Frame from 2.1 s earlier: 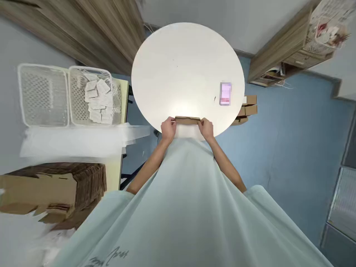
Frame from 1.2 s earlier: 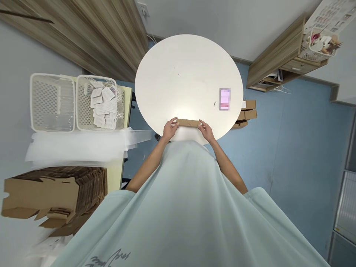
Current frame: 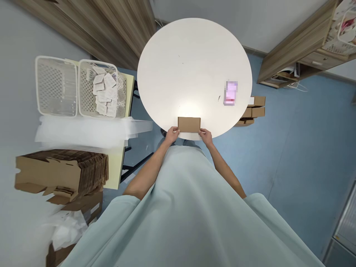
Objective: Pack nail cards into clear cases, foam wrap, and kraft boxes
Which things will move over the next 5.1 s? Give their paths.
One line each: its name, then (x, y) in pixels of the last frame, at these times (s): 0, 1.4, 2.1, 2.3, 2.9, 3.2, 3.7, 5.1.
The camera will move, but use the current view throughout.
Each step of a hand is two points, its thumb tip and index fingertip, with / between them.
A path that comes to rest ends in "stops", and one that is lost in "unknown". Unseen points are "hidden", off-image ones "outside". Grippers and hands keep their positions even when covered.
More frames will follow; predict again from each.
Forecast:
small kraft cardboard box: (189, 125) (200, 157) (264, 160) (267, 152) (281, 121) (273, 113) (257, 111) (247, 109)
left hand: (182, 129)/(178, 128) (186, 158)/(184, 155) (252, 164)/(242, 159) (257, 157)/(246, 153) (268, 124)/(261, 123) (261, 118)/(257, 116) unknown
right hand: (197, 128)/(199, 130) (210, 169)/(213, 165) (274, 168)/(267, 165) (277, 160)/(269, 158) (290, 127)/(282, 128) (282, 118)/(275, 120) (265, 117)/(260, 116) (260, 118)/(257, 117)

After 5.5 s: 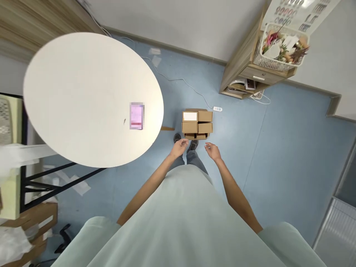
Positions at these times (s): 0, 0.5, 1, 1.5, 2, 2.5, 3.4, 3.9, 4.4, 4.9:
left hand: (189, 143)/(189, 142) (170, 160)/(172, 155) (114, 197)/(122, 187) (55, 224)/(70, 212) outside outside outside outside outside outside
right hand: (205, 146)/(204, 144) (195, 150)/(193, 150) (151, 175)/(153, 171) (94, 201)/(104, 192) (40, 188)/(49, 184) (3, 169)/(21, 167) outside outside outside outside

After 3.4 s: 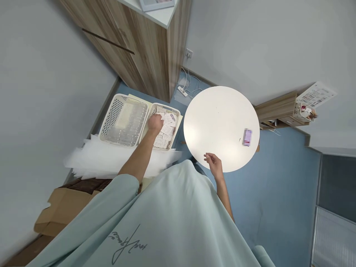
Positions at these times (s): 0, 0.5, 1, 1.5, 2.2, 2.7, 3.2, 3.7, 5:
white card with press-on nails: (162, 118) (179, 130) (213, 153) (226, 147) (227, 152) (221, 153) stops
left hand: (162, 120)/(163, 119) (175, 127)/(173, 128) (214, 145)/(207, 144) (226, 148)/(218, 148) (229, 155)/(221, 148) (227, 157)/(218, 145) (216, 153)/(209, 148) (219, 158)/(213, 150) (220, 158)/(212, 148)
right hand: (206, 154)/(205, 154) (205, 149)/(202, 148) (218, 156)/(214, 158) (227, 152)/(221, 155) (234, 156)/(227, 159) (221, 160)/(221, 156) (222, 156)/(220, 155) (227, 158)/(219, 155) (226, 152)/(222, 153)

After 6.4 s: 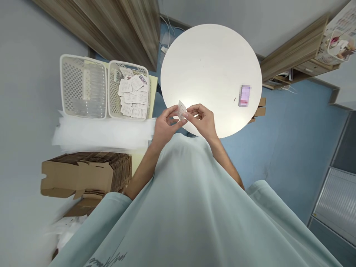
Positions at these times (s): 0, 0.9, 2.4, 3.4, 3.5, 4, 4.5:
white card with press-on nails: (182, 111) (187, 116) (190, 113) (200, 114) (199, 112) (191, 108) (181, 111)
left hand: (187, 119)/(179, 106) (185, 122)/(190, 114) (193, 110)/(187, 105) (206, 111)/(202, 113) (207, 111)/(202, 112) (192, 97)/(188, 107) (171, 111)/(171, 107)
right hand: (181, 112)/(187, 112) (194, 107)/(194, 111) (202, 110)/(200, 110) (215, 111)/(209, 112) (214, 110)/(210, 111) (204, 99)/(201, 108) (182, 111)/(187, 109)

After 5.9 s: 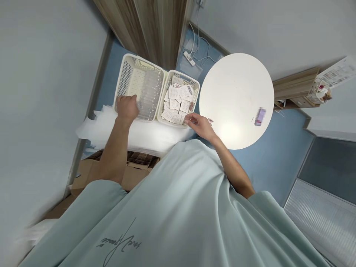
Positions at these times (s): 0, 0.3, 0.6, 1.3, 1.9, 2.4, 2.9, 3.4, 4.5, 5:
clear hinged plastic case: (135, 102) (135, 101) (136, 97) (228, 126) (243, 135) (242, 138) (239, 139) (239, 141) (229, 132) (206, 132)
left hand: (140, 106)/(140, 99) (137, 105)/(139, 103) (140, 100)/(140, 96) (235, 127)/(227, 117) (250, 140)/(241, 124) (253, 145)/(240, 131) (251, 148)/(238, 134) (246, 148)/(237, 135) (230, 135)/(225, 127) (206, 137)/(200, 129)
right hand: (185, 121)/(184, 120) (189, 122)/(188, 121) (193, 124)/(191, 122) (222, 134)/(227, 116) (236, 141)/(241, 125) (242, 145)/(237, 133) (239, 148)/(233, 135) (242, 147)/(234, 137) (237, 126)/(229, 126) (210, 123)/(212, 118)

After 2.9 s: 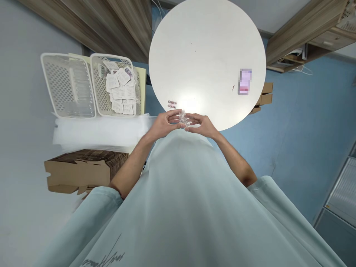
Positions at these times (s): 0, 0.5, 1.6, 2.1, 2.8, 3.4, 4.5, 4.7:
white card with press-on nails: (172, 105) (172, 105) hidden (173, 103) (179, 107) (187, 102) (176, 115) (176, 114)
clear hinged plastic case: (183, 119) (182, 121) (171, 112) (146, 118) (150, 115) (174, 106) stops
left hand: (189, 127)/(185, 112) (183, 128)/(182, 113) (168, 115)/(168, 106) (144, 124)/(139, 116) (147, 121)/(144, 112) (171, 111)/(170, 101) (170, 106)/(171, 100) (169, 106)/(170, 99)
right hand: (184, 130)/(182, 115) (184, 129)/(181, 117) (174, 101)/(177, 104) (175, 107)/(178, 100) (180, 104)/(184, 103) (189, 103)/(196, 101) (180, 113)/(179, 109) (180, 112)/(179, 110)

